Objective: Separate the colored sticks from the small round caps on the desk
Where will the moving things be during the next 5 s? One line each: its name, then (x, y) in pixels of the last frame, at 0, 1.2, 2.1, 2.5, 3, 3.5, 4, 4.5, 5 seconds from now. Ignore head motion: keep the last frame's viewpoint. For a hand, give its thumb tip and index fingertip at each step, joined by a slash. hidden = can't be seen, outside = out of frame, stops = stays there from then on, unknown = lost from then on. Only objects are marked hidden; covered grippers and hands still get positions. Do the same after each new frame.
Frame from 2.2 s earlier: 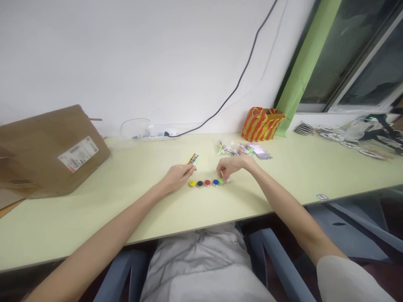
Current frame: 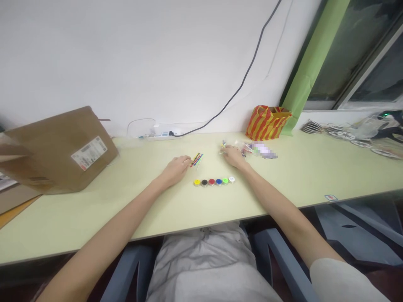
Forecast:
clear plastic bag: (227, 148) (213, 153) (210, 156) (215, 147) (226, 143) (227, 137) (227, 135) (228, 137) (195, 149)
black round cap: hidden hidden hidden hidden hidden (228, 142) (219, 152) stops
left hand: (186, 166)/(194, 165) (194, 172)/(195, 164) (190, 165)/(191, 158) (192, 169)/(195, 162) (193, 168)/(194, 163) (193, 168)/(193, 163) (192, 169)/(193, 163) (193, 169)/(194, 159) (187, 154)/(184, 148)
right hand: (225, 155)/(221, 151) (214, 160)/(208, 158) (218, 166)/(212, 161) (221, 151)/(220, 147) (233, 138)/(234, 138) (230, 132)/(231, 128) (233, 132)/(230, 124) (238, 130)/(235, 118) (209, 147)/(214, 139)

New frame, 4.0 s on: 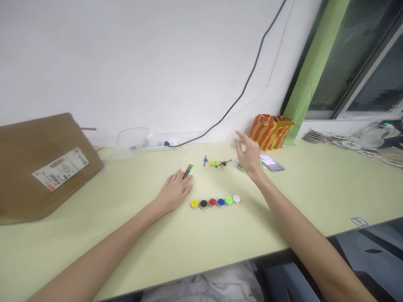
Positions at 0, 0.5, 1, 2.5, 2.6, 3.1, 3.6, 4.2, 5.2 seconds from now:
clear plastic bag: (232, 147) (234, 150) (194, 164) (191, 173) (191, 172) (161, 173) (161, 181) (168, 175) (166, 176)
black round cap: (224, 163) (224, 163) (224, 163) (224, 163) (224, 163) (224, 163) (224, 163) (224, 163) (222, 172)
left hand: (191, 186)/(192, 178) (192, 186)/(193, 173) (184, 169)/(181, 161) (188, 180)/(187, 167) (188, 184)/(188, 168) (159, 165)/(158, 173) (155, 179)/(148, 181) (167, 178)/(171, 164) (171, 176)/(170, 162)
right hand: (237, 143)/(234, 133) (244, 141)/(241, 127) (210, 160)/(216, 151) (197, 172)/(203, 177) (199, 172)/(204, 176) (214, 169)/(212, 162) (222, 167)/(216, 158) (226, 172)/(216, 161) (222, 169)/(217, 166)

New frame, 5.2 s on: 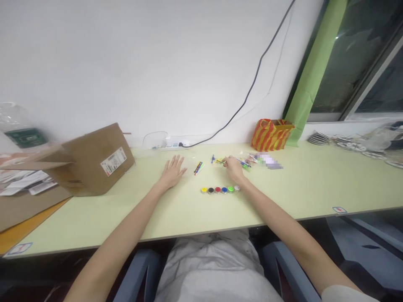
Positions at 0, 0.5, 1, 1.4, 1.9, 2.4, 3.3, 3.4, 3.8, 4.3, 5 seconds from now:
black round cap: (225, 164) (211, 166) (203, 171) (204, 174) (205, 176) (180, 163) (184, 167) (183, 167) (183, 166) (183, 165) (188, 165)
black stick: hidden (211, 165) (205, 174) (206, 172) (206, 173) (223, 161) (193, 181) (187, 180) (198, 168) (198, 170) (199, 166)
left hand: (186, 169)/(185, 158) (206, 174)/(206, 163) (205, 176)/(206, 173) (206, 178)/(205, 178) (206, 179)/(204, 180) (185, 164)/(183, 165) (189, 167)/(188, 167) (189, 167)/(188, 167) (187, 166)/(186, 166) (187, 166)/(186, 166) (193, 167)/(191, 165)
right hand: (226, 164)/(222, 163) (210, 163)/(212, 165) (203, 172)/(206, 172) (205, 175)/(206, 175) (207, 177)/(208, 175) (221, 158)/(223, 162) (199, 177)/(196, 179) (194, 180)/(192, 182) (204, 171)/(203, 172) (202, 166)/(201, 167) (203, 166)/(201, 166)

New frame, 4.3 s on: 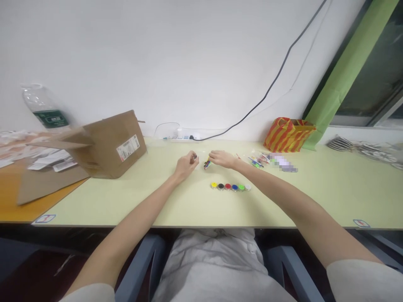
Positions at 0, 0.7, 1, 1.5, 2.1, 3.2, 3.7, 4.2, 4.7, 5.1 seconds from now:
black round cap: (193, 158) (199, 158) (206, 159) (210, 164) (230, 162) (247, 179) (248, 182) (246, 181) stops
left hand: (198, 158)/(196, 159) (204, 160)/(201, 158) (208, 162)/(204, 159) (216, 172)/(209, 169) (208, 167)/(208, 169) stops
right hand: (212, 160)/(211, 162) (214, 160)/(211, 160) (207, 160)/(204, 158) (212, 166)/(210, 165) (230, 165)/(228, 163) (246, 183)/(249, 178) (248, 185)/(249, 180) (248, 185)/(247, 180) (250, 182)/(245, 182) (247, 181)/(242, 180)

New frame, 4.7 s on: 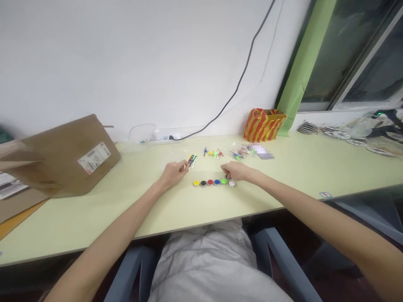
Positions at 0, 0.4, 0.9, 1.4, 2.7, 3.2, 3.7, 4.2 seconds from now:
green round cap: (215, 154) (215, 154) (215, 154) (215, 154) (215, 154) (214, 151) (212, 148) (186, 160)
green stick: (215, 154) (215, 154) (215, 154) (215, 154) (215, 154) (214, 151) (212, 148) (187, 160)
left hand: (188, 166)/(187, 169) (188, 167)/(187, 171) (188, 166)/(187, 170) (189, 167)/(188, 170) (189, 167)/(188, 169) (187, 168)/(187, 170) (189, 168)/(189, 171) (191, 165)/(193, 161)
right hand: (231, 176)/(227, 177) (229, 175)/(225, 175) (227, 173)/(224, 173) (233, 182)/(232, 180) (233, 183)/(231, 181) (216, 156)/(212, 157) (213, 147)/(209, 147) (194, 167)/(187, 163)

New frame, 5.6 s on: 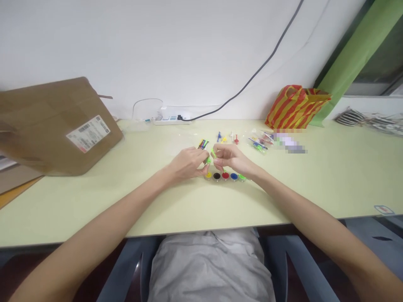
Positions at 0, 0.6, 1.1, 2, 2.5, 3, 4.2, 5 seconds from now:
green round cap: (212, 156) (208, 157) (212, 156) (231, 144) (239, 145) (238, 159) stops
green stick: (210, 159) (208, 154) (210, 158) (211, 153) stops
left hand: (207, 164)/(205, 165) (207, 161)/(199, 164) (212, 164)/(203, 163) (207, 158)/(210, 151) (206, 157)/(210, 152) (208, 161)/(212, 161) (247, 183)/(268, 174) (225, 191)/(244, 174)
right hand: (211, 161)/(218, 160) (213, 144)/(210, 140) (210, 157)/(212, 156) (231, 145)/(230, 147) (241, 147)/(241, 149) (240, 158)/(239, 161) (250, 126)/(244, 125) (237, 157)/(236, 158)

